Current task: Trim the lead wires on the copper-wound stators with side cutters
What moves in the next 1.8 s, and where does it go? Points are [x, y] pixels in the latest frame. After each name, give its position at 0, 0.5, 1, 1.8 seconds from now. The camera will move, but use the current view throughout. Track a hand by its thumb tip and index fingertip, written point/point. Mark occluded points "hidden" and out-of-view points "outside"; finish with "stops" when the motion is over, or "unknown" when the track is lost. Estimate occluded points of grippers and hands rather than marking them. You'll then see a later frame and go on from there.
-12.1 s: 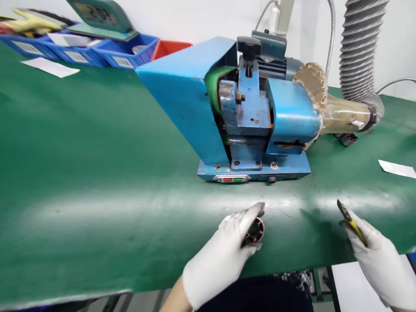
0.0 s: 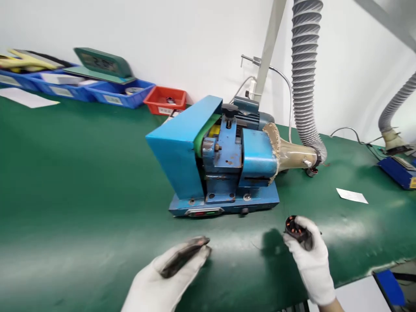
yellow-handled side cutters: [299, 247] [299, 247] [297, 236] [355, 230]
copper-wound stator: [297, 231] [308, 173] [313, 168] [313, 168]
right hand: [288, 234]/[296, 222] [305, 173]/[307, 170] [291, 227]/[297, 208] [352, 234]/[355, 236]

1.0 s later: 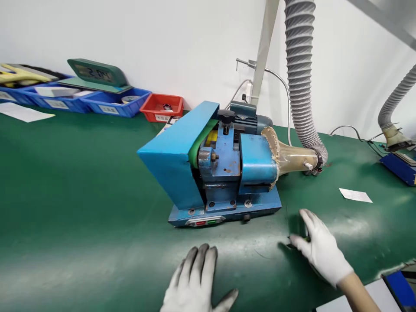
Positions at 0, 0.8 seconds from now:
yellow-handled side cutters: [302, 241] [361, 231]
left hand: [235, 281]/[217, 246] [329, 213]/[313, 194]
right hand: [295, 231]/[300, 211] [358, 235]/[361, 236]

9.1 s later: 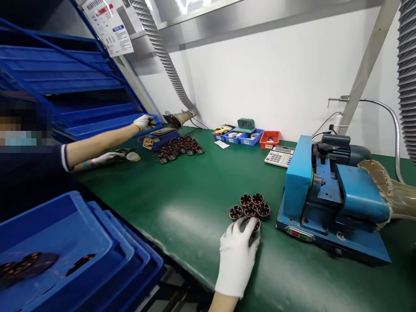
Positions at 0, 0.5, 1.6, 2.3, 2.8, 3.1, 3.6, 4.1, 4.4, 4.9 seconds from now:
copper-wound stator: [252, 226] [269, 240] [325, 301] [324, 298] outside outside [331, 305] [316, 299] outside outside
left hand: [254, 236]/[256, 226] [273, 250]/[273, 241] [326, 305]/[316, 255] outside/[324, 255] [334, 300]/[343, 286] [338, 299]/[341, 303] [335, 296]/[340, 299] outside/[340, 282] outside/[355, 300] outside/[353, 305]

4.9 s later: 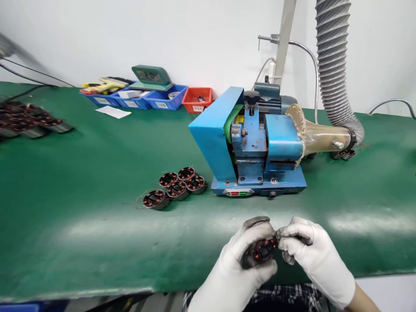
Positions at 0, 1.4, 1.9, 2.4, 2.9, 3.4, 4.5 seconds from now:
yellow-handled side cutters: hidden outside outside [337, 206] [325, 239] [288, 255] [386, 167]
copper-wound stator: [261, 251] [242, 235] hidden hidden hidden hidden [242, 240]
right hand: [281, 242]/[278, 248] [400, 196]/[409, 194] [413, 194]/outside [328, 214]/[339, 199] [315, 244]/[312, 230] [284, 270]/[283, 276] [375, 155]/[378, 153]

